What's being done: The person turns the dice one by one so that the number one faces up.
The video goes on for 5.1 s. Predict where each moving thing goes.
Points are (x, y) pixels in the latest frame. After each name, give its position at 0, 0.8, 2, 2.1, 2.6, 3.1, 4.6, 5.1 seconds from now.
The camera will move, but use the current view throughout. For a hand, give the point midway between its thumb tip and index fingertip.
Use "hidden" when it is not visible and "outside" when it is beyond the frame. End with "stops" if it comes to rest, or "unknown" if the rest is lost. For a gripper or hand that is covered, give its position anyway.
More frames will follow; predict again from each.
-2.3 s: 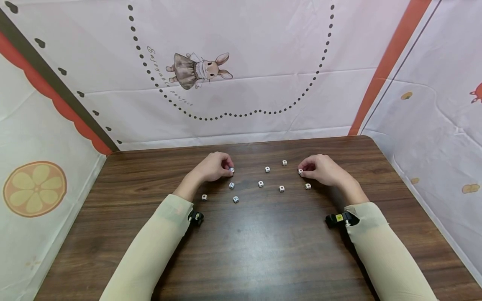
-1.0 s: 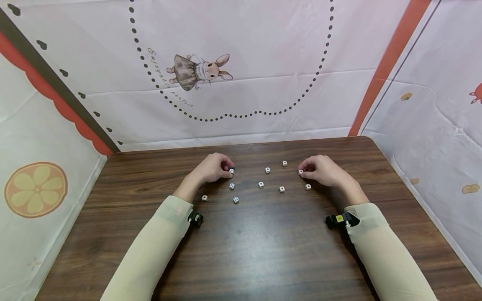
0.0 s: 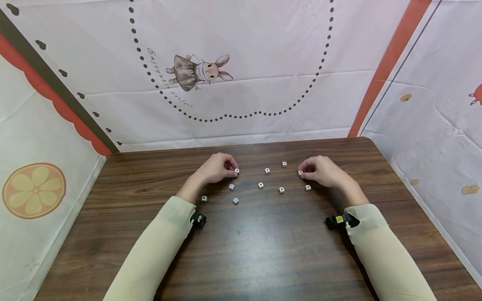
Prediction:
left hand: (233, 172) (232, 173) (230, 188) stops

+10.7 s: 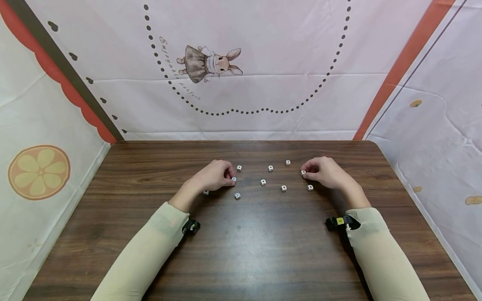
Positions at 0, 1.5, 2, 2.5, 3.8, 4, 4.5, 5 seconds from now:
left hand: (230, 181) (232, 182) (231, 180) (232, 180) (233, 188) (235, 193) (236, 198) (235, 198)

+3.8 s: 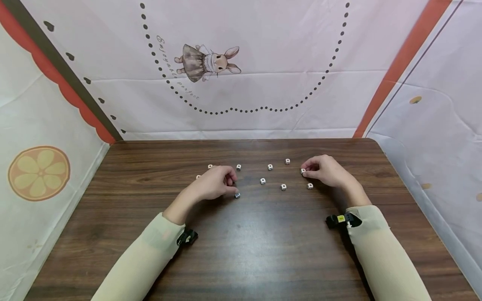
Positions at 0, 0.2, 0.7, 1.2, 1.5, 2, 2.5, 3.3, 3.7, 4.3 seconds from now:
left hand: (233, 187) (235, 193) (235, 198) (235, 197) (236, 195) (234, 195) (232, 197) (236, 197) (236, 195) (233, 195)

